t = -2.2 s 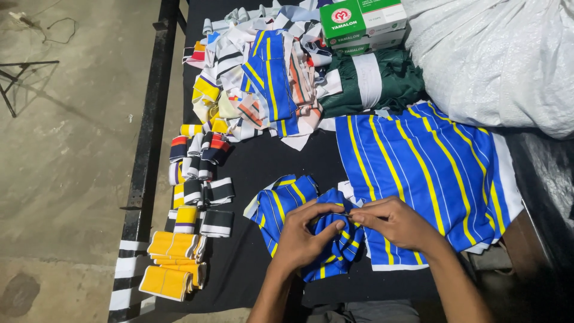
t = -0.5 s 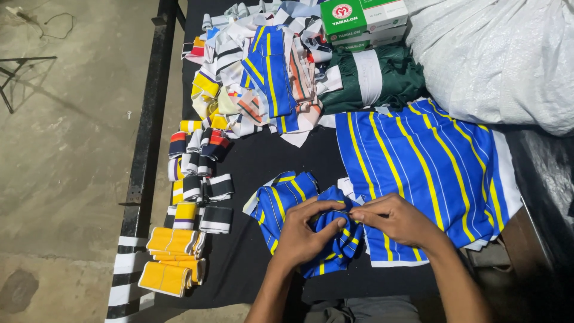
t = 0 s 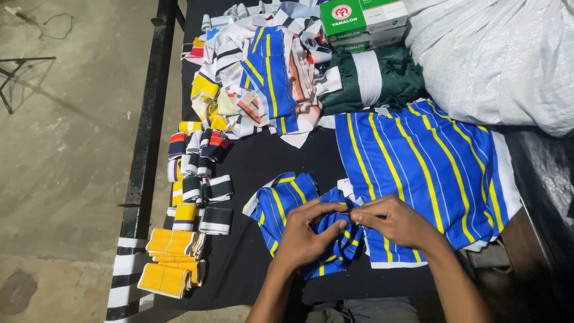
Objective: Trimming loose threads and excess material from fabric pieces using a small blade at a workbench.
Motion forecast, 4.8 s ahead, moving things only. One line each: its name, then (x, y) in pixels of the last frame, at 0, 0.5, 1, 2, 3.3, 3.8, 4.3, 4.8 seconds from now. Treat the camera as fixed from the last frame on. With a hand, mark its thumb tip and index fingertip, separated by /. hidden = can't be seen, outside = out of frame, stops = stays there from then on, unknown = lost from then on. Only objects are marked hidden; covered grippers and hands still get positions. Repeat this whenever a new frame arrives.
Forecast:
small thread snips: (356, 214) (356, 214) (356, 215) (357, 214) (357, 215) (358, 216) (358, 216) (369, 206)
right hand: (354, 220)/(347, 225) (359, 219)/(350, 217) (355, 222)/(347, 219) (353, 221)/(362, 234) (353, 221)/(347, 226) (353, 221)/(367, 236) (355, 221)/(369, 238) (355, 219)/(346, 199)

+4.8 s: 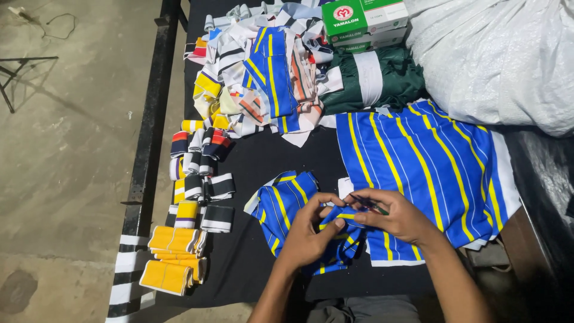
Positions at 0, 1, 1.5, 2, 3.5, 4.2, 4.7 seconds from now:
small thread snips: (370, 205) (375, 201) (376, 195) (371, 207) (358, 213) stops
left hand: (343, 219)/(343, 205) (322, 210)/(343, 213) (336, 220)/(349, 221) (340, 215)/(342, 206) (344, 218)/(346, 207) stops
right hand: (356, 217)/(347, 197) (360, 208)/(353, 204) (360, 204)/(358, 198) (364, 212)/(350, 206) (356, 220)/(349, 214) stops

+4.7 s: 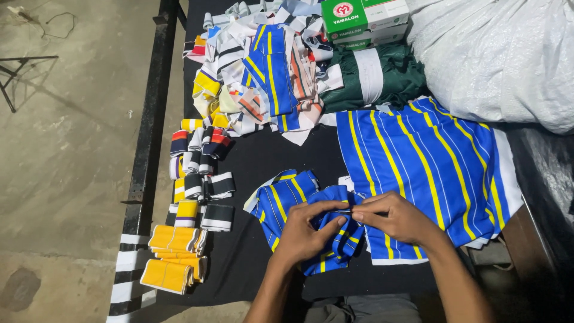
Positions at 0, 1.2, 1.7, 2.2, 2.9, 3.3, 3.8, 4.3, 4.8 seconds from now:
left hand: (346, 219)/(348, 205) (347, 219)/(349, 205) (348, 221)/(350, 204) (333, 218)/(347, 205) (323, 216)/(329, 206) (331, 216)/(334, 204) (337, 222)/(340, 207) (340, 225)/(344, 210) (340, 225)/(343, 210)
right hand: (356, 219)/(347, 213) (353, 219)/(344, 217) (354, 219)/(344, 217) (354, 212)/(336, 210) (354, 212)/(338, 210) (354, 214)/(337, 210) (354, 216)/(337, 212) stops

